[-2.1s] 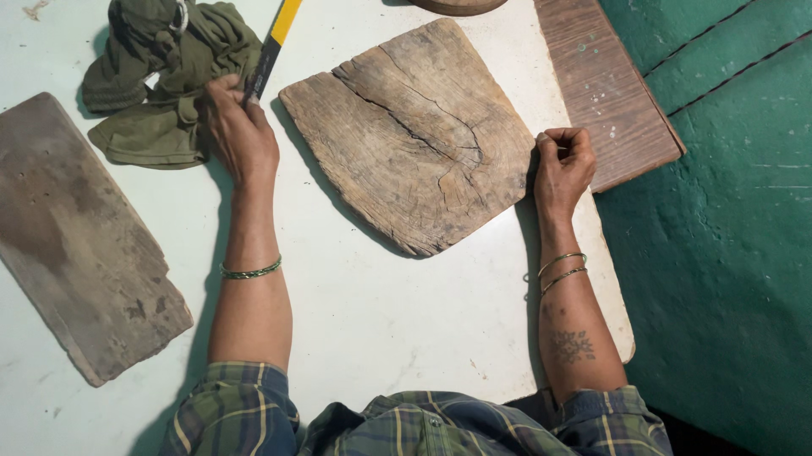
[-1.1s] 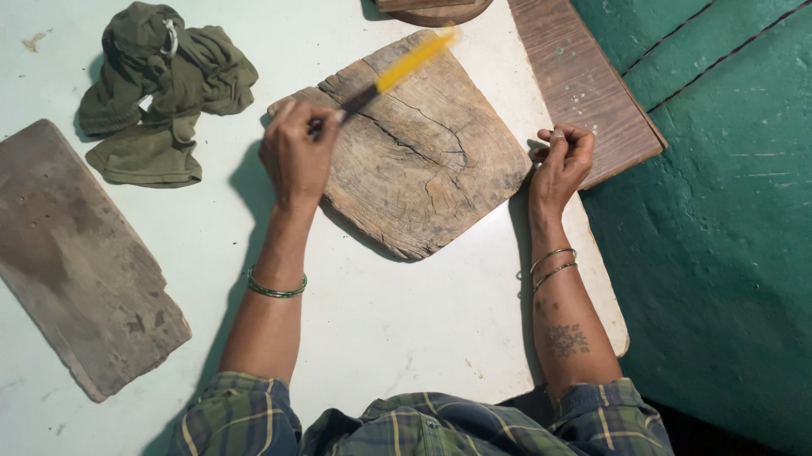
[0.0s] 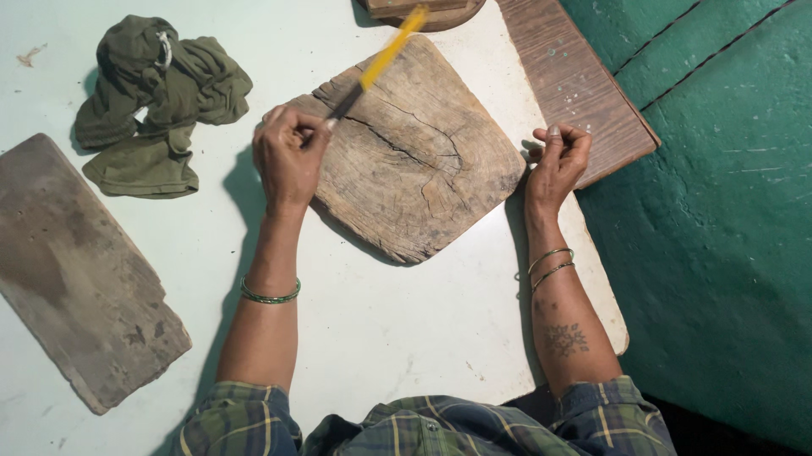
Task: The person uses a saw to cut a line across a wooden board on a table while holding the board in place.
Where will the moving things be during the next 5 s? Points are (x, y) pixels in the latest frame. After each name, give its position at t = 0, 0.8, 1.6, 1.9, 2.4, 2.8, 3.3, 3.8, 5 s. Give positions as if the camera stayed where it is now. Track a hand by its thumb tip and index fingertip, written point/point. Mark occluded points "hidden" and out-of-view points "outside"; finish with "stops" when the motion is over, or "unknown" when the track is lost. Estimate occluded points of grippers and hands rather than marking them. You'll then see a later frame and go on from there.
yellow and black hacksaw blade: (364, 81) (405, 116) (426, 133) (377, 90) (370, 84) (398, 107) (412, 117) (364, 85) (416, 131)
left hand: (331, 125)/(321, 132) (351, 130)/(339, 138) (363, 147)/(353, 150) (336, 127)/(328, 134) (329, 125)/(322, 127) (341, 129)/(335, 133) (355, 136)/(341, 138) (321, 123)/(308, 125) (359, 143)/(344, 145)

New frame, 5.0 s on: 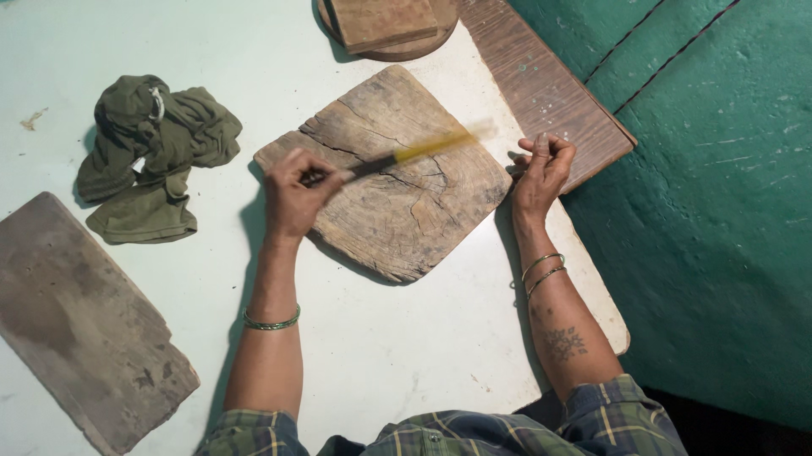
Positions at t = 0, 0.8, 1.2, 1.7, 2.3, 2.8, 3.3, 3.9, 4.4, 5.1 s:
yellow and black hacksaw blade: (398, 155) (347, 115) (389, 141) (384, 132) (371, 119) (381, 124) (413, 163) (369, 121) (372, 120) (390, 144)
left hand: (346, 172)/(331, 175) (313, 156)/(303, 163) (335, 162)/(325, 169) (329, 157)/(321, 166) (343, 162)/(330, 168) (345, 163)/(336, 165) (355, 172)/(342, 173) (336, 154)/(328, 165) (341, 159)/(331, 171) (343, 165)/(332, 172)

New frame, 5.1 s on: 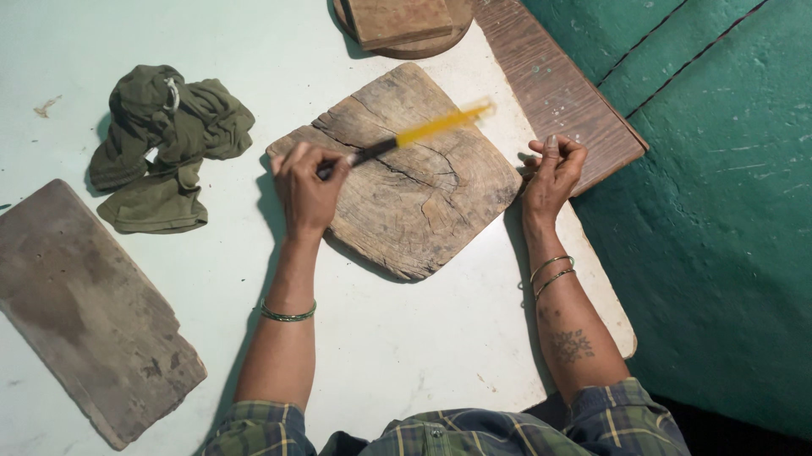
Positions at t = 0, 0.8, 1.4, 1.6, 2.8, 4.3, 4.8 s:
yellow and black hacksaw blade: (400, 139) (418, 162) (381, 118) (422, 164) (413, 140) (387, 122) (370, 108)
left hand: (352, 159)/(340, 166) (363, 168)/(346, 176) (349, 151)/(337, 161) (371, 169)/(354, 171) (360, 165)/(347, 171) (345, 153)/(335, 166) (333, 151)/(329, 164)

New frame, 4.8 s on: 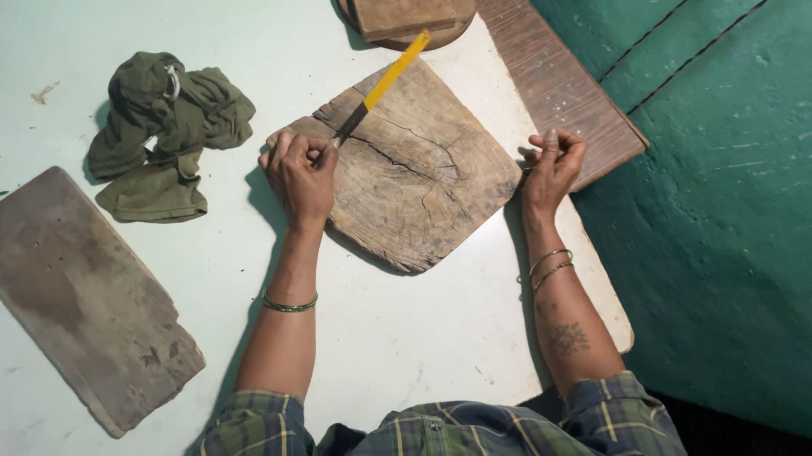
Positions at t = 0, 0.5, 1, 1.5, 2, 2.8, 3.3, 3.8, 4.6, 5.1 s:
yellow and black hacksaw blade: (368, 103) (372, 109) (389, 125) (348, 142) (365, 132) (372, 123) hidden hidden hidden (403, 134)
left hand: (331, 145)/(327, 158) (344, 154)/(337, 152) (346, 164)/(343, 160) (308, 182)/(303, 179) (319, 178)/(319, 180) (326, 176)/(326, 176) (338, 174)/(336, 174) (346, 171)/(344, 169) (353, 170)/(351, 168) (354, 163)/(350, 159)
right hand: (551, 133)/(551, 137) (504, 138)/(505, 142) (510, 149)/(512, 149) (498, 153)/(500, 157) (500, 151)/(500, 154) (509, 156)/(513, 159) (499, 180)/(509, 178) (498, 186)/(511, 187) (500, 181)/(514, 182) (509, 181)/(523, 183)

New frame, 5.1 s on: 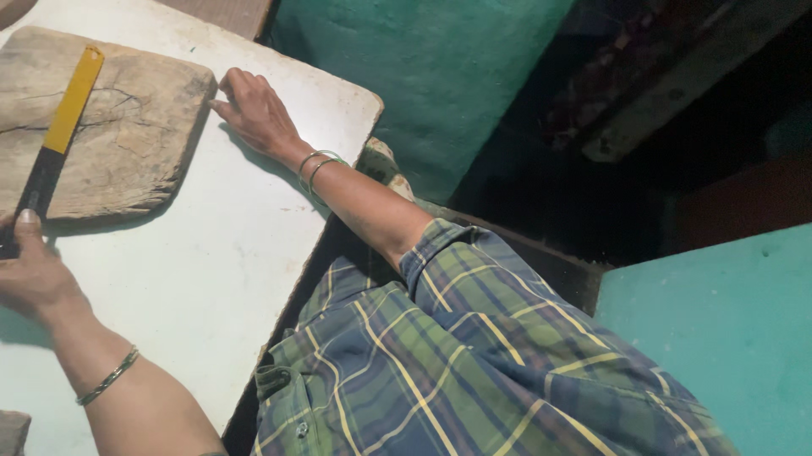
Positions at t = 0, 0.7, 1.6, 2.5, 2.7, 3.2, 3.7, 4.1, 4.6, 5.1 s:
yellow and black hacksaw blade: (56, 147) (45, 187) outside outside (34, 227) outside outside outside outside outside
left hand: (33, 222)/(27, 221) (27, 265)/(24, 274) (11, 334)/(1, 340) (10, 327)/(10, 333) (23, 317)/(28, 318) outside outside outside outside outside
right hand: (212, 105)/(228, 95) (210, 92)/(221, 87) (193, 68)/(207, 78) stops

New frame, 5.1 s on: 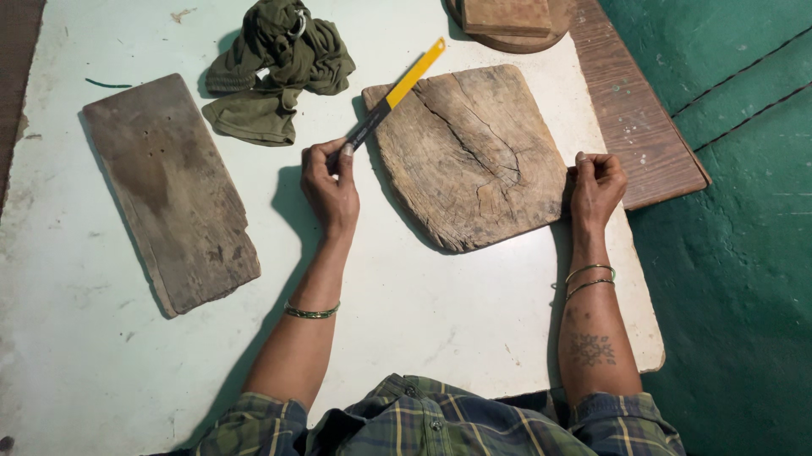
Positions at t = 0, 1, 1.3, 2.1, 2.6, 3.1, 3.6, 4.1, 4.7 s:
yellow and black hacksaw blade: (390, 101) (418, 112) (447, 154) (426, 118) (437, 126) (442, 128) (435, 158) (439, 141) (416, 119)
left hand: (354, 147)/(349, 148) (372, 152)/(364, 153) (385, 157)/(377, 159) (363, 148)/(362, 148) (371, 152)/(368, 155) (370, 152)/(370, 153) (374, 154)/(360, 145) (384, 161)/(373, 164) (366, 153)/(361, 155)

